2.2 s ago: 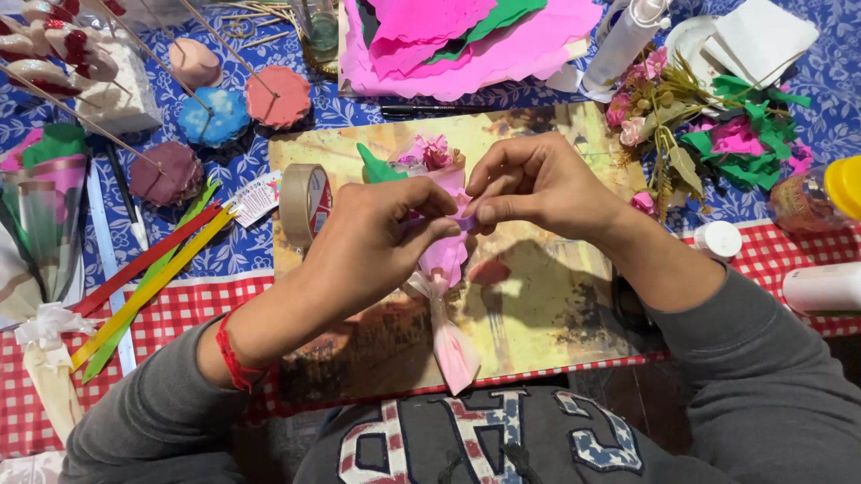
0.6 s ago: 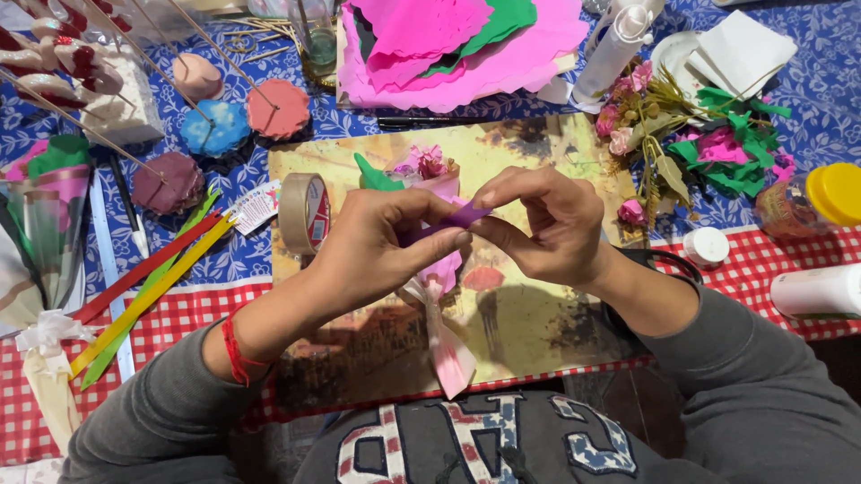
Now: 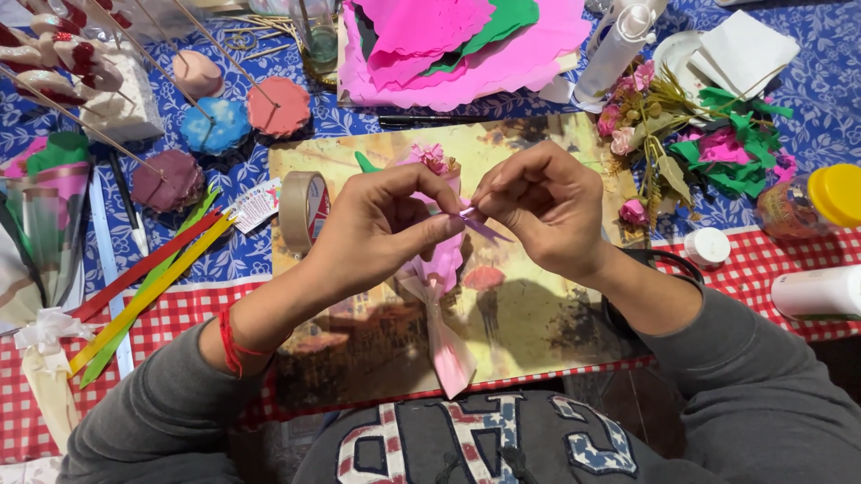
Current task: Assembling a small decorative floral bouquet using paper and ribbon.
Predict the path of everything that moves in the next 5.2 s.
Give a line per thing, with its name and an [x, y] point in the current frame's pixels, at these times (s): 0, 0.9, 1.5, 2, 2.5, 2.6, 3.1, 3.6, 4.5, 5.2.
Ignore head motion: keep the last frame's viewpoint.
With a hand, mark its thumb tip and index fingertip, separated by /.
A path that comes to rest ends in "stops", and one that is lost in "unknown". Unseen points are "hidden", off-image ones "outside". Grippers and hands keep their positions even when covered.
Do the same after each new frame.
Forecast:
purple ribbon pull bow: [471, 218] [494, 279] [458, 276] [449, 254] [455, 233] [457, 230] [444, 201] [461, 214] [491, 190] [487, 221]
left hand: [453, 224]/[450, 214] [455, 241]/[482, 243] [443, 245]/[474, 263] [425, 224]/[461, 237] [406, 232]/[457, 214] [417, 253]/[459, 230] [444, 225]/[457, 205] [449, 239]/[466, 207] [445, 186]/[466, 180] [455, 220]/[488, 234]
right hand: [487, 203]/[503, 184] [491, 177]/[500, 156] [530, 102]/[541, 90] [535, 95]/[537, 84] [480, 243]/[468, 234] [470, 241]/[459, 224] [470, 227]/[460, 207] [490, 218]/[472, 204] [515, 190]/[492, 191] [515, 232]/[495, 219]

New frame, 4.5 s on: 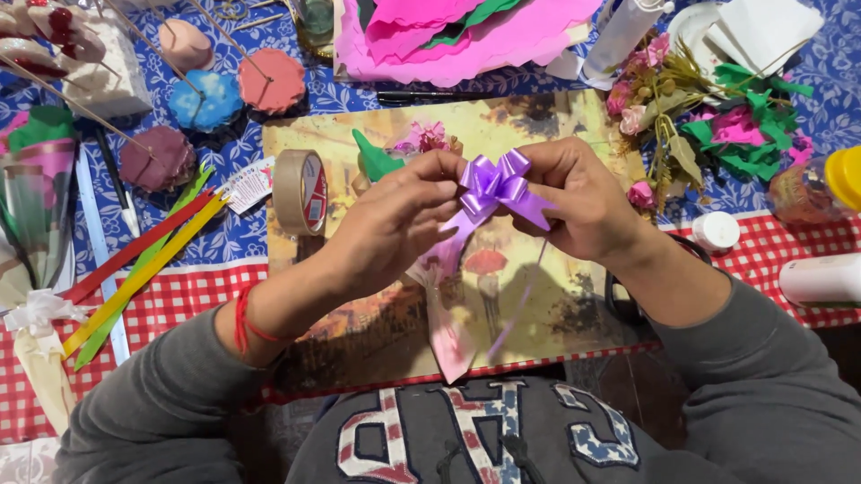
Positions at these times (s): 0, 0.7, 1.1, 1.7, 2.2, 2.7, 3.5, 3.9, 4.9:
purple ribbon pull bow: [494, 187] [489, 219] [489, 205] [484, 235] [468, 172] [447, 191] [450, 217] [451, 272] [443, 193]
left hand: [446, 183]/[467, 177] [457, 218]/[490, 232] [463, 224]/[458, 236] [458, 230]/[478, 233] [440, 203]/[468, 208] [452, 265]/[470, 227] [427, 281]/[455, 256] [455, 248]/[444, 268] [442, 250]/[465, 217]
right hand: [518, 187]/[494, 188] [517, 229]/[497, 216] [499, 227]/[504, 223] [509, 242]/[499, 235] [488, 213]/[476, 217] [469, 233]/[474, 213] [459, 268]/[458, 248] [471, 267]/[468, 253] [477, 223]/[485, 208]

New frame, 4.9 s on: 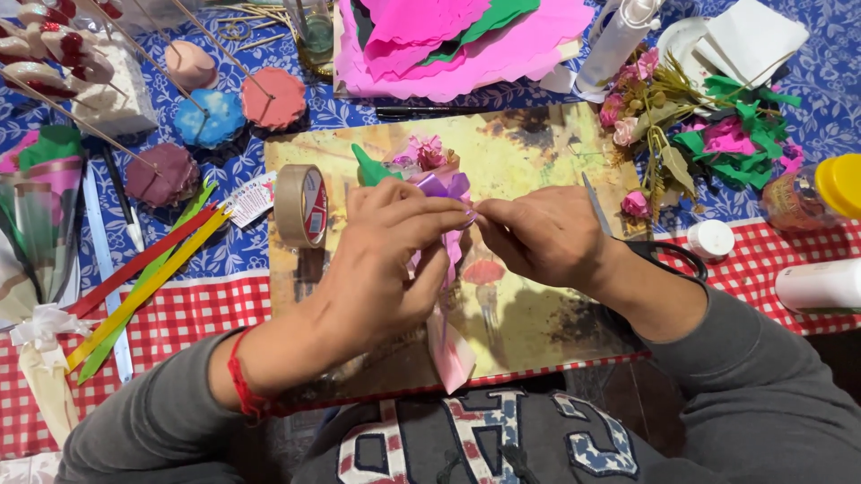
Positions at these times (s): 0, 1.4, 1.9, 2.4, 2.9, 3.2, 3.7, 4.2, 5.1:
purple ribbon pull bow: [444, 192] [462, 220] [454, 204] [462, 230] [467, 237] [463, 223] [455, 167] [457, 221] [465, 234]
left hand: [442, 249]/[466, 216] [399, 230]/[389, 234] [370, 212]/[355, 218] [457, 267]/[461, 249] [443, 264]/[478, 234] [432, 238]/[462, 235] [420, 192]/[459, 202] [447, 274]/[471, 262] [458, 269]/[455, 261]
right hand: [478, 222]/[485, 207] [494, 211]/[495, 198] [518, 156]/[520, 164] [509, 180]/[493, 189] [526, 215]/[523, 248] [498, 220]/[492, 236] [483, 209]/[472, 209] [480, 259]/[465, 236] [495, 249]/[472, 241]

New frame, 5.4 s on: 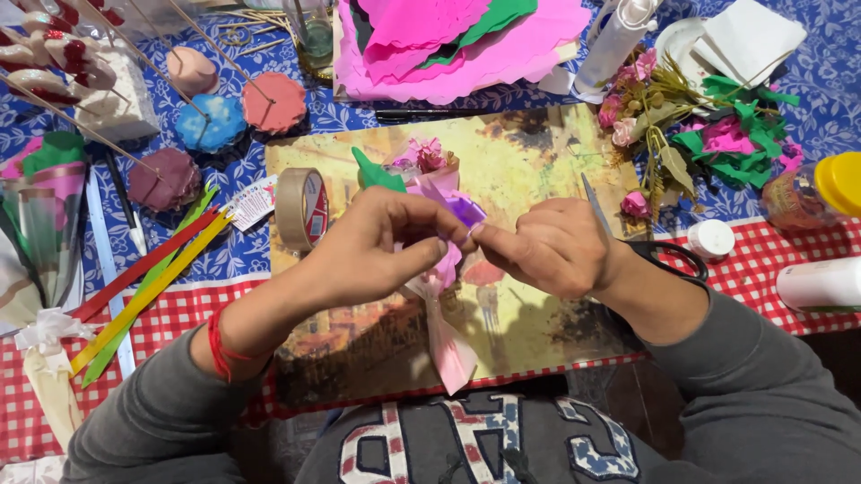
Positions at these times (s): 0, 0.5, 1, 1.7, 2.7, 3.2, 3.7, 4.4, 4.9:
purple ribbon pull bow: [464, 212] [469, 200] [459, 209] [475, 212] [471, 271] [442, 276] [442, 282] [440, 279] [419, 265]
left hand: [438, 249]/[461, 247] [424, 233]/[459, 187] [435, 229]/[404, 198] [432, 344]/[415, 331] [470, 310]/[442, 225] [456, 298]/[457, 276] [455, 290]/[452, 269] [444, 295]/[437, 272] [417, 262]/[419, 263]
right hand: [484, 248]/[480, 227] [485, 219]/[483, 204] [487, 218]/[482, 207] [513, 149]/[508, 155] [526, 178]/[514, 186] [487, 248]/[465, 214] [471, 273]/[466, 263] [494, 256]/[482, 270] [447, 309]/[443, 301]

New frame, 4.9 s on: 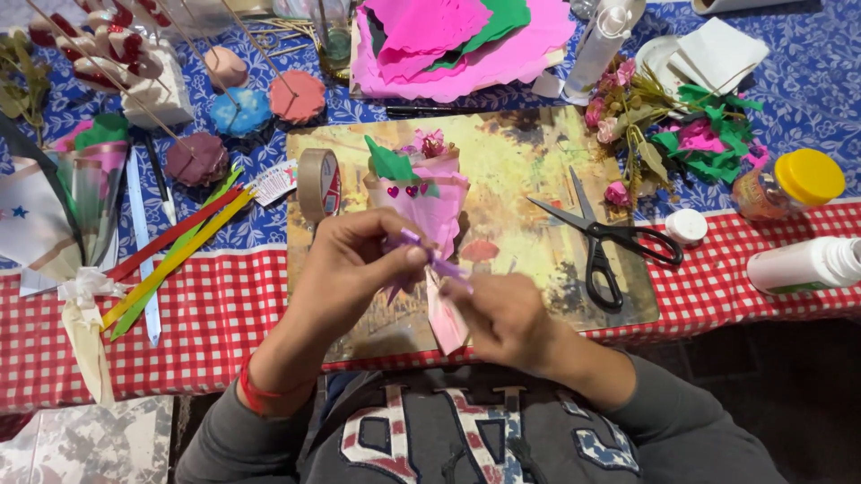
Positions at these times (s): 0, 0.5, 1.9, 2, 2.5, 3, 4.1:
purple ribbon pull bow: [422, 255] [432, 262] [441, 242] [440, 248] [431, 274] [431, 264] [427, 266]
left hand: [421, 252]/[423, 253] [427, 255]/[424, 255] [443, 282]/[446, 255] [450, 286]/[449, 258] [428, 289]/[423, 273] [428, 281]/[419, 271] [394, 272]/[410, 271]
right hand: [449, 301]/[445, 292] [457, 319]/[438, 305] [460, 256]/[451, 251] [460, 258]/[452, 252] [449, 290]/[447, 296] [447, 283]/[448, 268] [441, 266]/[449, 274]

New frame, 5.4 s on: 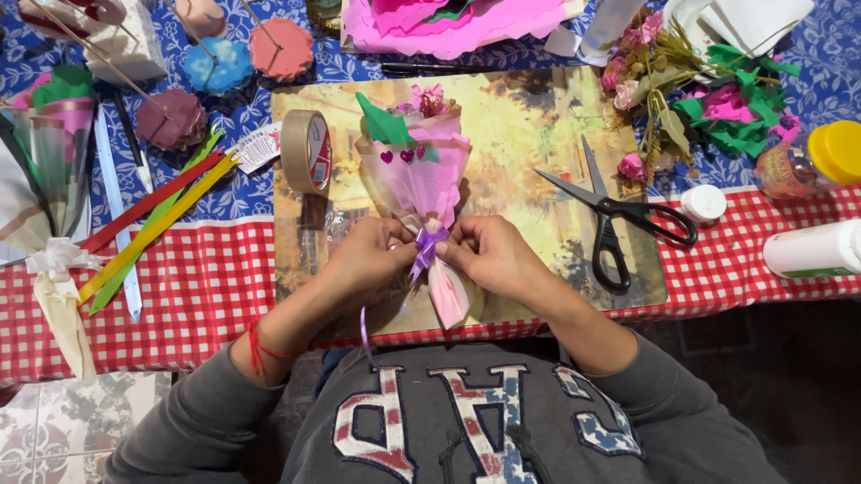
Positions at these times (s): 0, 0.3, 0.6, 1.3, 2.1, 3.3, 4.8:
purple ribbon pull bow: [428, 246] [427, 251] [424, 260] [432, 278] [422, 262] [406, 256] [429, 268]
pink paper-wrapped bouquet: [420, 186] [421, 188] [428, 193] [489, 163] [493, 147] [498, 156] [526, 283]
left hand: [424, 248]/[424, 257] [423, 256]/[427, 257] [421, 264]/[430, 252] [422, 264]/[441, 256] [442, 270]/[424, 259] [412, 259]/[402, 268] [431, 271]/[425, 263]
right hand: [438, 250]/[446, 257] [440, 253]/[444, 255] [435, 266]/[434, 264] [453, 282]/[462, 297] [444, 268]/[448, 266] [516, 270]/[520, 260] [504, 273]/[509, 258]

